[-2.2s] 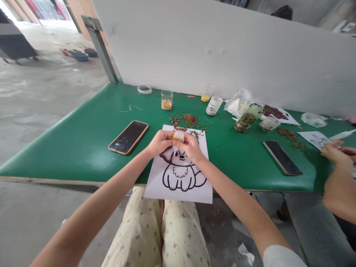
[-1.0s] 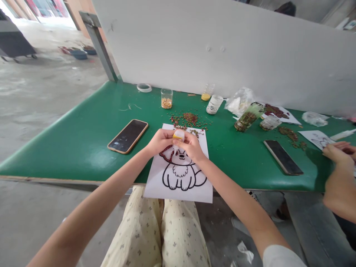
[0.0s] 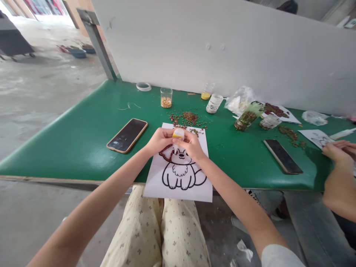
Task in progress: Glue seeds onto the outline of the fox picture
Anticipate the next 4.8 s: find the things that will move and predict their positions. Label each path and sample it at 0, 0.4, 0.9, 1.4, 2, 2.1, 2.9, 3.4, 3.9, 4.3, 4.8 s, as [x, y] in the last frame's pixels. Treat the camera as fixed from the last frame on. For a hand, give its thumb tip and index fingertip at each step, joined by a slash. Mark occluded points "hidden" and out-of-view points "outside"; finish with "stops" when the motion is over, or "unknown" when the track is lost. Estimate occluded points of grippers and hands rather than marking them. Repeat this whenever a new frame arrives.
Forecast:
right hand: [172, 139]/[172, 134] [172, 139]/[172, 134] [173, 140]/[174, 136] [173, 139]/[174, 136] [173, 140]/[174, 137] [173, 140]/[174, 137] [173, 140]/[174, 137] [172, 141]/[174, 138] [172, 140]/[174, 138] [172, 138]/[172, 137] [182, 159]/[183, 158]

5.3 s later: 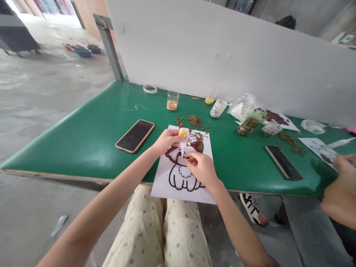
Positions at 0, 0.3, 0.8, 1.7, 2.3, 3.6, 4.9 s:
small white glue bottle with yellow label: [183, 137] [184, 138] [187, 141] [182, 133] [165, 132] stops
left hand: [188, 137]/[188, 138] [189, 138]/[188, 138] [191, 145]/[189, 144] [187, 135]/[187, 134] [167, 132]/[165, 127] stops
right hand: [184, 159]/[183, 158] [186, 162]/[185, 161] [207, 164]/[206, 166] [205, 167]/[206, 168] [189, 159]/[188, 161] [187, 158]/[186, 161] [189, 158]/[186, 159]

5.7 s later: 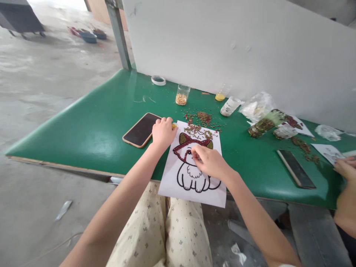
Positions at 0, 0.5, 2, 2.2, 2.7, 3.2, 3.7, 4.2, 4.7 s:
left hand: [176, 126]/[172, 122] [176, 126]/[172, 122] [176, 127]/[172, 122] [179, 128]/[179, 121] [191, 153]/[199, 138] [192, 153]/[198, 136] [193, 152]/[199, 138] [193, 152]/[200, 139] [192, 143]/[201, 136]
right hand: [196, 157]/[193, 157] [196, 158]/[194, 158] [199, 152]/[196, 150] [207, 142]/[207, 139] [206, 144]/[205, 138] [206, 144]/[204, 138] [206, 144]/[204, 138] [205, 144]/[203, 138] [205, 145]/[203, 141]

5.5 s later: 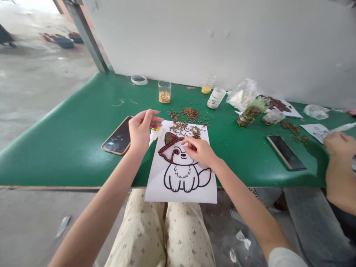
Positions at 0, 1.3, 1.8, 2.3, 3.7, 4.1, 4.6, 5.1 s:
left hand: [152, 108]/[158, 114] [187, 131]/[187, 125] [185, 130]/[182, 119] [179, 126]/[179, 127] [174, 123]/[174, 118] [174, 123]/[174, 120] [174, 123]/[176, 122] [172, 123]/[174, 121]
right hand: [184, 148]/[182, 146] [200, 110]/[185, 116] [200, 110]/[181, 113] [192, 115]/[186, 119] [204, 122]/[200, 123] stops

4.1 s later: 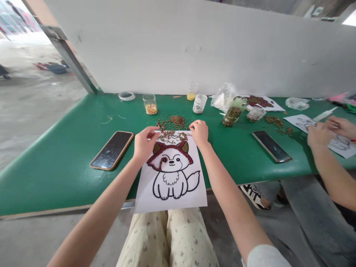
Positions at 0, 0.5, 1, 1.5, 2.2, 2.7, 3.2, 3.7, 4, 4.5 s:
left hand: [159, 133]/[160, 130] [160, 134]/[162, 132] [157, 133]/[160, 131] [157, 133]/[161, 131] [157, 133]/[161, 131] [157, 133]/[161, 131] [157, 134]/[161, 132] [153, 133]/[157, 129] [152, 132]/[156, 129] [155, 133]/[161, 133]
right hand: [193, 128]/[189, 129] [190, 128]/[188, 130] [191, 127]/[189, 129] [192, 127]/[190, 129] [192, 128]/[187, 126] [190, 129]/[187, 129] [190, 128]/[187, 129] [192, 125]/[189, 126] [174, 157]/[170, 160] [172, 165]/[169, 166]

